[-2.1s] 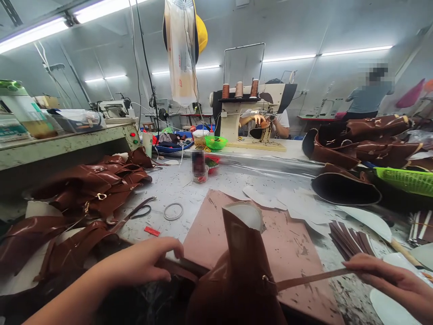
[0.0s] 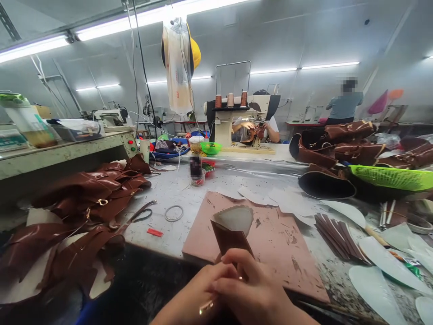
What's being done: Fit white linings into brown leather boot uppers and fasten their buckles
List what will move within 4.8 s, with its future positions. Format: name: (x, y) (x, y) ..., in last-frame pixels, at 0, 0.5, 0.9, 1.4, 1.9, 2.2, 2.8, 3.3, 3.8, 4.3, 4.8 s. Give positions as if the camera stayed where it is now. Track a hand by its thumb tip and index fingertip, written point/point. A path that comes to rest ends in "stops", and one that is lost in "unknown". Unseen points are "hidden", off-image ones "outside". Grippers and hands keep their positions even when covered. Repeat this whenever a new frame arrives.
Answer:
brown leather boot upper with buckle strap: (233, 246) (233, 252) (224, 248) (234, 246) (245, 248) (246, 247) (246, 251) (243, 241) (247, 244) (247, 242) (244, 236)
left hand: (235, 290)/(236, 292) (240, 289)/(237, 295) (237, 292)/(247, 276) (218, 294)/(233, 271) (220, 196)/(216, 196) (228, 193)/(227, 192) (219, 214)/(216, 215) (222, 257)/(219, 240) (231, 263)/(229, 259) (252, 269)/(239, 253) (266, 282)/(249, 260)
right hand: (226, 280)/(215, 286) outside/(226, 324) outside (245, 265)/(233, 259) (262, 244)/(262, 255) (258, 230)/(269, 241) (264, 231)/(265, 230) (252, 285)/(239, 267) (257, 253)/(255, 254) (257, 260)/(256, 263) (259, 260)/(256, 260)

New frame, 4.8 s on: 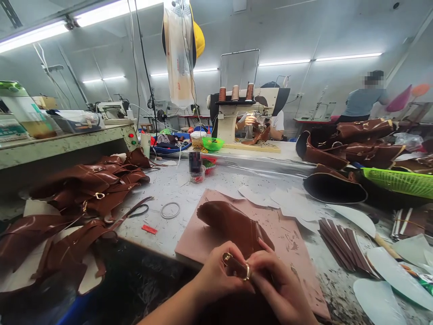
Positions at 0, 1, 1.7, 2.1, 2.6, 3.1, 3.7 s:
left hand: (259, 296)/(242, 269) (257, 288)/(262, 276) (260, 295)/(265, 287) (265, 302)/(267, 298) (261, 287)/(253, 275) (251, 288)/(257, 278) (260, 262)/(251, 268)
right hand: (252, 271)/(249, 271) (278, 276)/(283, 284) (272, 264)/(262, 255) (261, 270)/(255, 275) unknown

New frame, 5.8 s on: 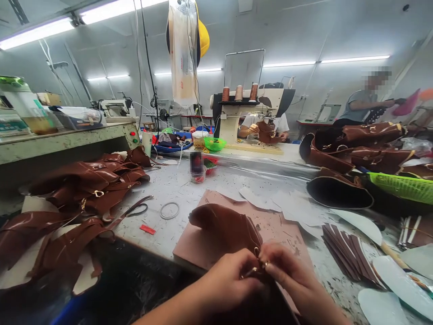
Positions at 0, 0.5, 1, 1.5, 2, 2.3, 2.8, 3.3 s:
left hand: (259, 285)/(257, 274) (258, 289)/(261, 286) (256, 298)/(252, 283) (256, 297)/(253, 290) (262, 297)/(255, 288) (252, 291)/(258, 293) (255, 277)/(257, 282) (243, 251)/(242, 271)
right hand: (264, 258)/(263, 265) (261, 263)/(254, 258) (267, 288)/(260, 286) (256, 288)/(257, 290) (260, 271)/(261, 280) (261, 261)/(263, 273) (261, 271)/(256, 272) (261, 282)/(252, 273)

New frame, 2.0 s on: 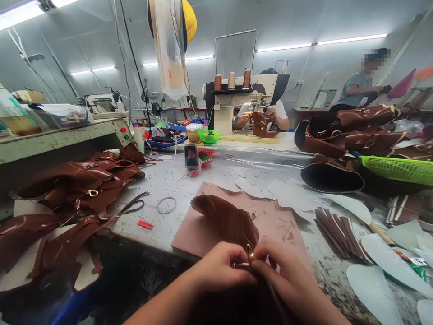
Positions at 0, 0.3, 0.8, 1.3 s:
left hand: (255, 283)/(249, 276) (246, 279)/(252, 279) (248, 266)/(250, 270) (237, 242)/(236, 261)
right hand: (253, 260)/(254, 268) (254, 250)/(256, 261) (254, 260)/(250, 261) (254, 270)/(246, 262)

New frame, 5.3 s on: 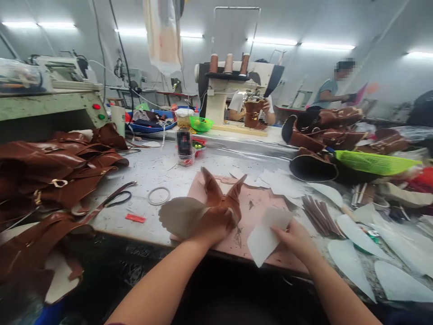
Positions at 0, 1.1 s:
white lining piece: (267, 235) (232, 220)
left hand: (232, 221)/(234, 216) (244, 266)/(238, 227)
right hand: (274, 226)/(274, 222) (246, 217)/(235, 205)

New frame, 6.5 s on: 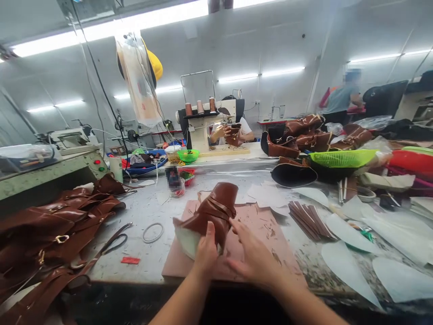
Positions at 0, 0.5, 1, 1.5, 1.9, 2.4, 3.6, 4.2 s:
brown leather boot upper with buckle strap: (226, 216) (213, 219) (215, 227) (218, 252) (223, 303) (230, 312) (241, 242) (223, 234)
right hand: (232, 245)/(229, 219) (239, 238)/(241, 216) (239, 241)/(240, 224) (243, 252)/(234, 220) (251, 317)/(249, 308) outside (267, 287)/(238, 272) (254, 277)/(239, 246)

